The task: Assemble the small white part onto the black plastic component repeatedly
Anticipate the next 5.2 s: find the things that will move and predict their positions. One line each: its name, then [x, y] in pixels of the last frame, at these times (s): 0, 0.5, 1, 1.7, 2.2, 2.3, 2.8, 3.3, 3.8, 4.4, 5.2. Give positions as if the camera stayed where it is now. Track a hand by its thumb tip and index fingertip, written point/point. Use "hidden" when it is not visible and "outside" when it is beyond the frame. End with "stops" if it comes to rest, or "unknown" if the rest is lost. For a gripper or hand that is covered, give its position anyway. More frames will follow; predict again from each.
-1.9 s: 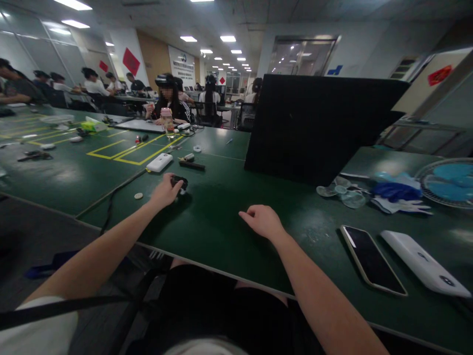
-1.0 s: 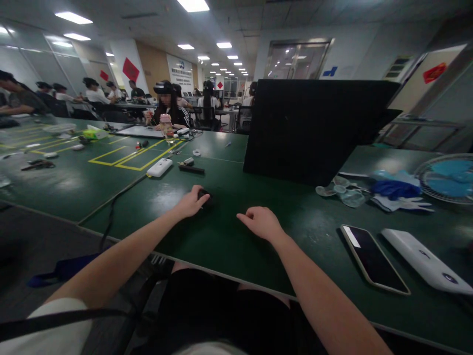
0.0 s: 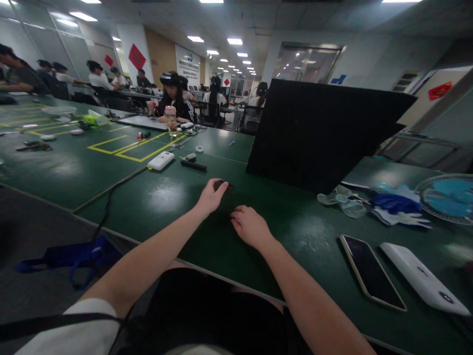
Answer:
black plastic component: [222, 185] [224, 200] [227, 209] [229, 207] [222, 200] [223, 201] [224, 202] [228, 205] [227, 205] [226, 201] [228, 206]
small white key-like part: hidden hidden [233, 208] [234, 207] [261, 199] [266, 198] [262, 197] [258, 196] [236, 183] [237, 192] [239, 205]
left hand: [224, 183]/[221, 181] [228, 207]/[227, 194] [236, 219]/[236, 206] [235, 217]/[234, 204] [230, 206]/[224, 195] [230, 206]/[223, 195] [230, 208]/[225, 196] [233, 213]/[229, 200] [233, 213]/[229, 200] [232, 207]/[227, 196] [234, 215]/[232, 203]
right hand: [232, 220]/[230, 217] [243, 214]/[241, 209] [235, 213]/[234, 215] [239, 213]/[236, 211] [244, 205]/[251, 192] [244, 207]/[246, 198] [254, 206]/[257, 199] [260, 203]/[259, 200] [245, 209]/[243, 202] [241, 182]/[236, 173] [240, 204]/[239, 205]

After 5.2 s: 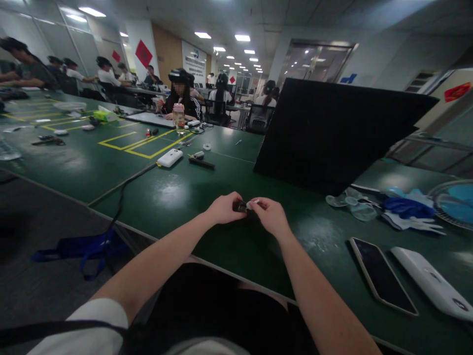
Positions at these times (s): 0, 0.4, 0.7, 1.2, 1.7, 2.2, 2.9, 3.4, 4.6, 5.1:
black plastic component: [239, 206] [238, 207] [237, 208] [239, 208] [240, 208] [203, 190] [190, 176] [239, 203] [269, 206] [237, 200]
small white key-like part: [250, 205] [247, 210] [249, 212] [249, 211] [253, 213] [213, 194] [193, 187] hidden [273, 223] hidden
left hand: [245, 216]/[242, 203] [245, 215]/[241, 204] [245, 217]/[242, 205] [245, 217]/[243, 204] [244, 217]/[244, 203] [207, 198]/[209, 186] [192, 177]/[185, 170] [239, 207]/[238, 195] [271, 206]/[262, 198] [240, 205]/[239, 193]
right hand: [251, 205]/[249, 206] [250, 210]/[249, 211] [252, 204]/[256, 217] [249, 211]/[249, 211] [259, 203]/[257, 203] [260, 202]/[260, 212] [257, 204]/[256, 208] [275, 195]/[268, 206] [283, 193]/[271, 206] [251, 219]/[248, 213]

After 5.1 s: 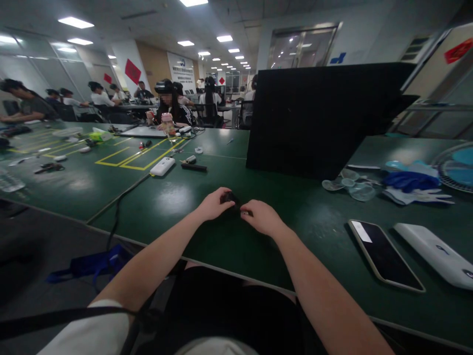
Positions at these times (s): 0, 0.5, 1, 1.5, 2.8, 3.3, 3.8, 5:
black plastic component: [228, 198] [230, 202] [230, 203] [231, 202] [232, 205] [229, 205] [174, 192] [269, 204]
small white key-like part: hidden hidden hidden [254, 209] [242, 207] [241, 207] hidden hidden
left hand: [232, 203]/[230, 191] [234, 210]/[234, 196] [236, 212]/[236, 198] [234, 209]/[233, 197] [237, 213]/[236, 201] [233, 212]/[232, 198] [171, 197]/[180, 189] [272, 209]/[266, 200]
right hand: [242, 215]/[240, 210] [248, 207]/[245, 205] [240, 204]/[235, 203] [256, 214]/[257, 209] [243, 205]/[247, 210] [256, 195]/[263, 213] [255, 203]/[261, 212] [285, 184]/[275, 192]

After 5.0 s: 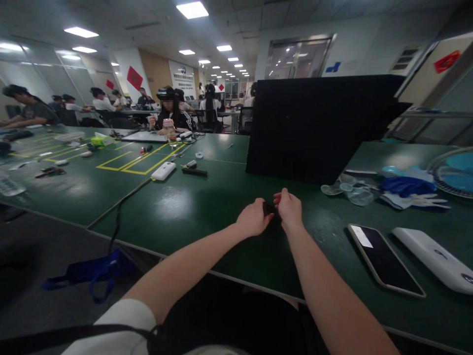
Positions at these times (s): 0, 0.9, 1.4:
black plastic component: [269, 208] [229, 207] [228, 206]
small white key-like part: hidden [236, 206] [261, 220]
left hand: [272, 213]/[265, 204] [233, 216]/[233, 203] [232, 213]/[231, 201]
right hand: [284, 188]/[274, 196] [238, 210]/[238, 211] [256, 206]/[267, 210]

